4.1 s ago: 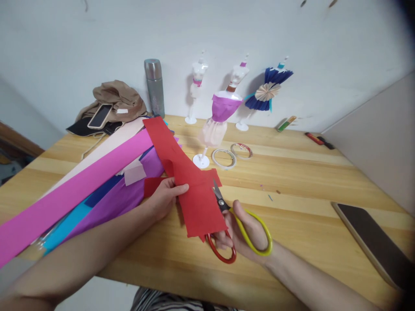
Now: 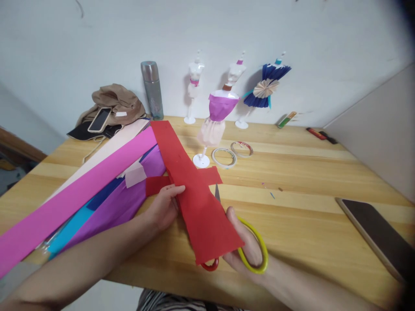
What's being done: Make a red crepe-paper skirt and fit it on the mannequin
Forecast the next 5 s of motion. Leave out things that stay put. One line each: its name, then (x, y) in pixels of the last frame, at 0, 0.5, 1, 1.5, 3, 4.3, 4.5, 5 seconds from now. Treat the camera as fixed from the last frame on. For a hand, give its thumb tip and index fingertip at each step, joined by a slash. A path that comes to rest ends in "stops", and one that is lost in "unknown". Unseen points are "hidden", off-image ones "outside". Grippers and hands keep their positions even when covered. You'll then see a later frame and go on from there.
scissors with red and yellow handles: (232, 232) (235, 231) (237, 238) (231, 225) (229, 218) (231, 207) stops
right hand: (229, 205)/(204, 209) (234, 203)/(210, 218) (233, 204)/(226, 247) (230, 193)/(218, 230) (226, 190)/(214, 207) (225, 180)/(215, 201) stops

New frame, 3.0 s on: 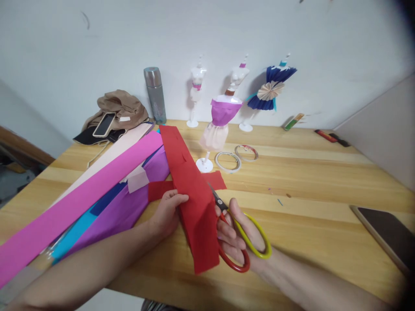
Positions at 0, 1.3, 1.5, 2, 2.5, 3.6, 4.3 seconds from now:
scissors with red and yellow handles: (233, 227) (236, 215) (237, 215) (237, 215) (236, 213) (231, 214) (231, 215)
right hand: (230, 197)/(217, 215) (229, 186)/(219, 208) (229, 185)/(219, 208) stops

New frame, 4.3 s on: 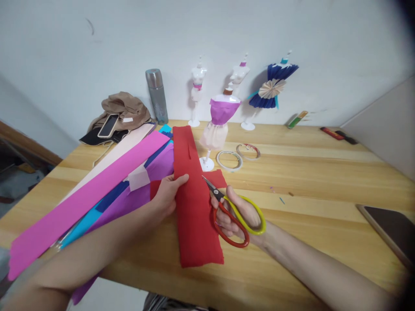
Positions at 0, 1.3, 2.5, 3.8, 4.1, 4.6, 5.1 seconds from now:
scissors with red and yellow handles: (230, 212) (229, 210) (226, 209) (220, 217) stops
long folded red crepe paper: (193, 190) (193, 194) (192, 195) (193, 199) stops
left hand: (193, 175)/(193, 175) (194, 179)/(195, 182) (197, 183)/(198, 188) (199, 186)/(198, 196) (199, 187)/(198, 197) stops
right hand: (225, 184)/(215, 206) (223, 183)/(213, 204) (222, 184)/(212, 203) (222, 190)/(205, 205) stops

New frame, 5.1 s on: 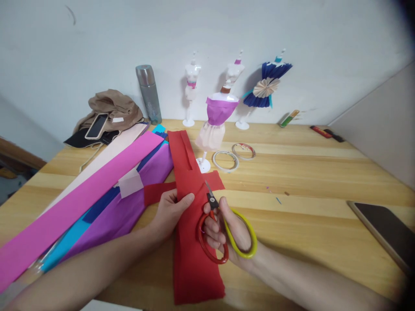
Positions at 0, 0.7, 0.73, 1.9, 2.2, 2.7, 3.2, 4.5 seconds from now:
scissors with red and yellow handles: (221, 224) (224, 216) (224, 216) (226, 209) (225, 207) (225, 204) (228, 201) (235, 173)
right hand: (221, 195)/(205, 210) (220, 186)/(208, 207) (220, 186)/(207, 207) (221, 181)/(209, 202) (220, 180)/(209, 200) (221, 177)/(210, 200) (223, 179)/(215, 198) (230, 174)/(230, 183)

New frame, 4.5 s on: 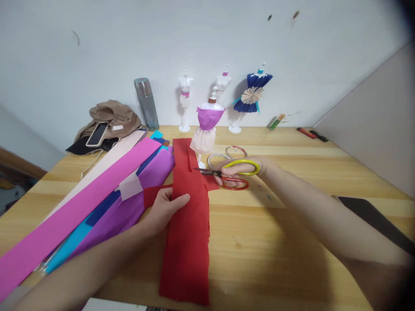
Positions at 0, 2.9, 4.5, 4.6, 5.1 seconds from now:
scissors with red and yellow handles: (227, 173) (215, 234) (191, 237) stops
long folded red crepe paper: (189, 207) (109, 184) (105, 192) stops
rectangular red crepe-paper piece: hidden (118, 160) (184, 211) (194, 219) (199, 214)
left hand: (193, 196)/(193, 198) (127, 160)/(123, 166) (193, 178)/(197, 173) (198, 184)/(202, 176) (203, 184)/(204, 171)
right hand: (222, 174)/(223, 183) (213, 232)/(203, 221) (211, 178)/(208, 177) (214, 176)/(211, 174) (205, 176)/(207, 179)

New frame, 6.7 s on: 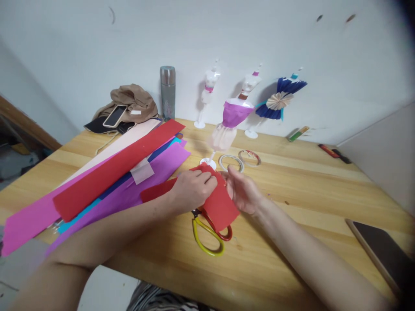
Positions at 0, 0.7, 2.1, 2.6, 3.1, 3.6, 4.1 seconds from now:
rectangular red crepe-paper piece: (218, 200) (211, 193) (216, 190) (209, 185) (201, 182) (177, 158) (175, 161)
stack of purple and colored crepe paper: (123, 192) (123, 192) (123, 192) (117, 186) (120, 211) (114, 206) (120, 207)
left hand: (210, 183)/(210, 187) (212, 177)/(212, 174) (216, 183)/(210, 181) (186, 162)/(175, 161) (171, 161)/(167, 159) (165, 149)/(162, 150) (172, 153)/(168, 153)

